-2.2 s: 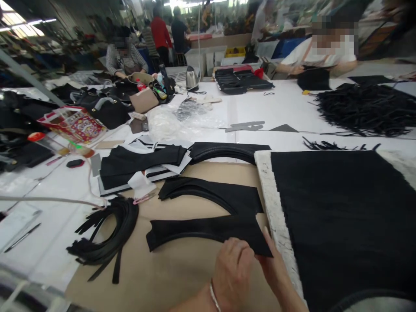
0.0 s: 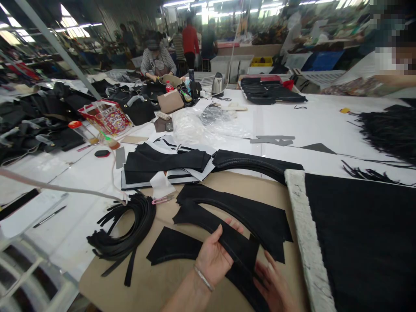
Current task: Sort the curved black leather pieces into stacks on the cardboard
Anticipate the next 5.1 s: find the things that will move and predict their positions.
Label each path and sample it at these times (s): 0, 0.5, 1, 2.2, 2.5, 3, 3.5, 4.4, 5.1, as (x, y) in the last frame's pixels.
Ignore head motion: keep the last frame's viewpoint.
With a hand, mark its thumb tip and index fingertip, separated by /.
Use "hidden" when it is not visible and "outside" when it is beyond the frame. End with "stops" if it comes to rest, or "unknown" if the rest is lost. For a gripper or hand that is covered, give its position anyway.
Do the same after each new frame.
curved black leather piece: (224, 232) (237, 261) (213, 268) (210, 265) (214, 265) (215, 261) (217, 262) (223, 261) (223, 261)
left hand: (222, 227)/(230, 222) (195, 226)/(201, 221) (162, 253)/(158, 247) (158, 250)/(154, 255) (158, 251)/(155, 251) (187, 265)/(195, 254) (189, 268)/(198, 260) (196, 263)/(203, 256) (238, 230)/(249, 223)

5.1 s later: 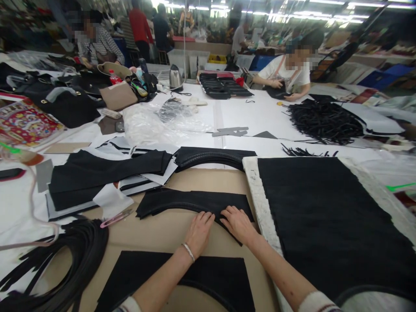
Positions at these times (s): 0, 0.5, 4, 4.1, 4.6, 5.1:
curved black leather piece: (194, 201) (192, 202) (183, 279) (183, 277) (177, 277) (182, 276)
left hand: (206, 227)/(216, 216) (204, 229)/(215, 218) (111, 292)/(111, 289) (110, 294)/(111, 291) (112, 294)/(107, 294) (113, 292)/(107, 290)
right hand: (223, 219)/(223, 218) (223, 218)/(221, 219) (240, 296)/(247, 302) unknown

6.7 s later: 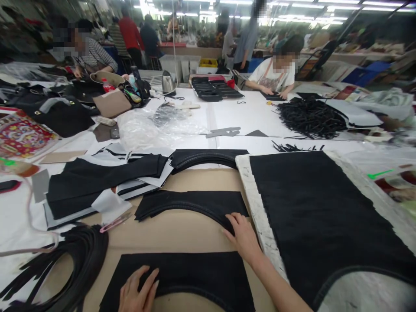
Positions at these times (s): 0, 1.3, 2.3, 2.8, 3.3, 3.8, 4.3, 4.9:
curved black leather piece: (194, 202) (189, 200) (211, 248) (182, 277) (182, 280) (179, 277) stops
left hand: (155, 283)/(160, 269) (217, 220)/(218, 213) (152, 225)/(156, 218) (104, 307)/(100, 303) outside outside stops
right hand: (228, 229)/(227, 217) (225, 212)/(225, 217) unknown

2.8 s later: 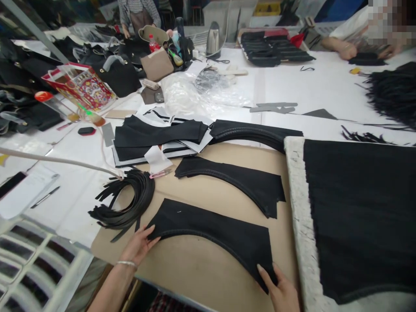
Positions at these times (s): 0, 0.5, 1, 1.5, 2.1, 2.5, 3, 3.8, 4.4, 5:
left hand: (157, 226)/(154, 223) (156, 230)/(151, 232) (157, 232)/(152, 233) (159, 233)/(153, 233) (156, 232)/(152, 233) (156, 231)/(153, 233) (174, 221)/(175, 222) (157, 220)/(158, 223) (177, 216)/(179, 220) (175, 215)/(177, 217)
right hand: (261, 267)/(263, 261) (263, 265)/(268, 264) (266, 262)/(267, 268) (268, 264)/(270, 275) (265, 263)/(266, 270) (264, 264)/(268, 269) (246, 265)/(244, 254) (242, 262)/(241, 252) stops

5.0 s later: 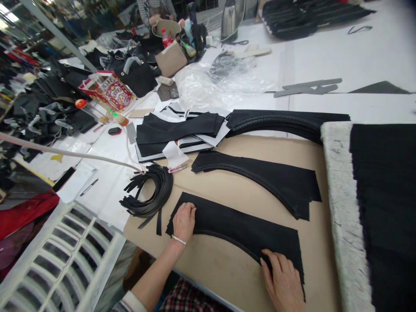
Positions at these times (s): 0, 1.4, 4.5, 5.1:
curved black leather piece: (256, 170) (256, 170) (230, 229) (232, 233)
left hand: (192, 209)/(194, 211) (218, 222)/(222, 215) unknown
right hand: (263, 262)/(263, 252) (287, 194)/(284, 187) (291, 278)/(299, 268) (305, 271)/(310, 269)

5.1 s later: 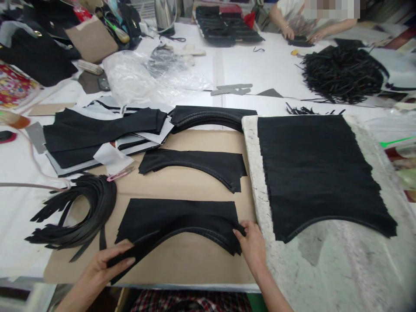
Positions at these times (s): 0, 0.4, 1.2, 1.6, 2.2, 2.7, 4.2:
left hand: (135, 260)/(136, 250) (129, 271)/(127, 264) (131, 235)/(124, 237) (125, 233)/(114, 242) (123, 234)/(121, 235) (125, 231)/(121, 227) (130, 230)/(132, 216)
right hand: (239, 229)/(243, 226) (242, 230)/(244, 229) (232, 232)/(234, 230) (231, 234)/(236, 237) unknown

